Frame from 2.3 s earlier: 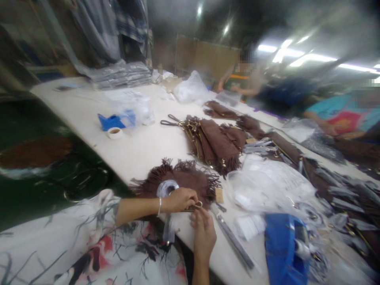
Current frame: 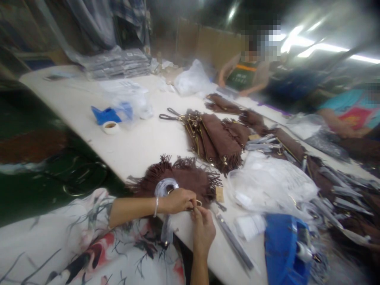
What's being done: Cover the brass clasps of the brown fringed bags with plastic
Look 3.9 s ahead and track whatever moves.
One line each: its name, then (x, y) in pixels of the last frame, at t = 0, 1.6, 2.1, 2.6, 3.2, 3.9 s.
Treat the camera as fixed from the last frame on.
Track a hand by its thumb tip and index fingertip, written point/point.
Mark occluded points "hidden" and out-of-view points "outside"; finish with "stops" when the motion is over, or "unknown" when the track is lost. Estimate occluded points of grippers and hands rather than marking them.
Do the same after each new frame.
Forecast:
left hand: (192, 204)/(194, 208) (193, 214)/(191, 215) unknown

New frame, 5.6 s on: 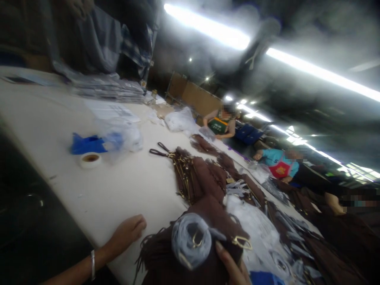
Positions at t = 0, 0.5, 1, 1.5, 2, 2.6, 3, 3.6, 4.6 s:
brown fringed bag with coiled wrapped strap: (191, 249) (190, 227) (231, 144) (217, 154) stops
stack of brown fringed bags with brass clasps: (198, 180) (198, 180) (198, 187) (198, 184) (188, 204) (180, 224) (177, 231) (177, 233) (178, 229)
left hand: (147, 222)/(144, 231) (146, 222)/(145, 229) (154, 208)/(152, 215) (188, 179)/(186, 181) (179, 213)/(174, 219) (172, 253)/(170, 258) (171, 269)/(166, 272) (166, 263)/(160, 272) (162, 270)/(163, 269)
right hand: (222, 236)/(220, 229) (208, 188)/(207, 186) (203, 160)/(209, 157) (201, 170)/(202, 169) (190, 194)/(191, 183) (175, 221)/(177, 205) (200, 204)/(200, 193) (192, 225)/(186, 201) (171, 234)/(183, 209)

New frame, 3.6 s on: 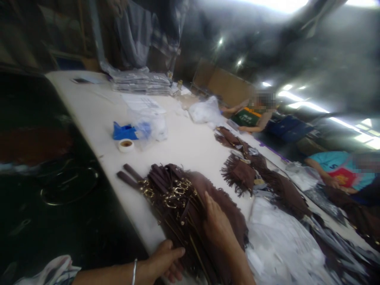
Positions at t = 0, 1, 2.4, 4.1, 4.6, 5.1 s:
stack of brown fringed bags with brass clasps: (196, 222) (192, 219) (188, 213) hidden hidden (197, 219)
right hand: (212, 218)/(207, 194) (190, 221)/(204, 200) (202, 222)/(203, 195) unknown

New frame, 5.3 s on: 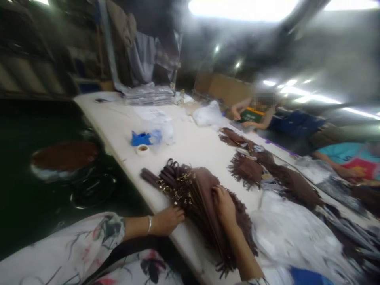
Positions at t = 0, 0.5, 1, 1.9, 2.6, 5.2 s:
stack of brown fringed bags with brass clasps: (205, 206) (206, 207) (212, 210) (212, 205) (210, 207) (215, 206)
left hand: (178, 223)/(182, 222) (181, 200)/(185, 196) (200, 194)/(200, 174) unknown
right hand: (216, 194)/(213, 190) (215, 218)/(212, 204) (230, 225)/(224, 210) (234, 238)/(227, 220) (229, 235)/(224, 216) outside

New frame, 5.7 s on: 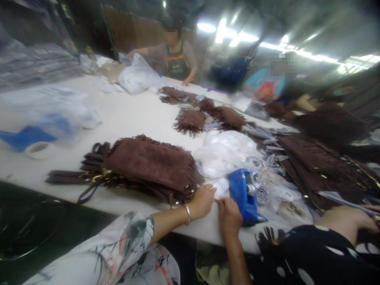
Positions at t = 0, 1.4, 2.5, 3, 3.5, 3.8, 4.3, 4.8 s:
small clear plastic sleeve: (218, 195) (213, 212) (110, 225) (104, 229) (111, 234) (106, 242) (91, 234) (81, 239)
left hand: (212, 200)/(218, 192) (209, 214)/(208, 213) (101, 229)/(102, 230) (100, 222)/(97, 237) (110, 236)/(109, 236) (107, 234)/(105, 240) (92, 224)/(95, 235) (87, 224)/(90, 224)
right hand: (219, 200)/(220, 203) (217, 217)/(223, 210) (116, 218)/(124, 217) (115, 220)/(120, 231) (116, 227)/(122, 231) (113, 225)/(123, 236) (99, 226)/(104, 230) (90, 224)/(99, 226)

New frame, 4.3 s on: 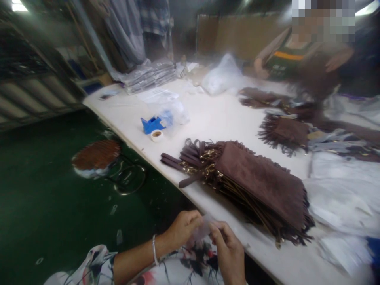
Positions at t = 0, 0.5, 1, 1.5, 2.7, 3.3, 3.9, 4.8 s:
small clear plastic sleeve: (203, 228) (199, 230) (197, 226) (196, 227) (197, 221) (195, 222) (197, 223) (194, 229)
left hand: (204, 220)/(202, 228) (201, 217)/(201, 218) (200, 213)/(200, 216) (199, 214)/(202, 218) (196, 210)/(195, 214) (194, 209)/(195, 217) (195, 210)/(197, 216) (198, 220)/(198, 221)
right hand: (214, 226)/(211, 230) (210, 222)/(209, 225) (208, 222)/(204, 225) (206, 224)/(203, 222) (209, 221)/(206, 221) (205, 221)/(202, 228) (207, 221)/(205, 231) (200, 219)/(200, 230)

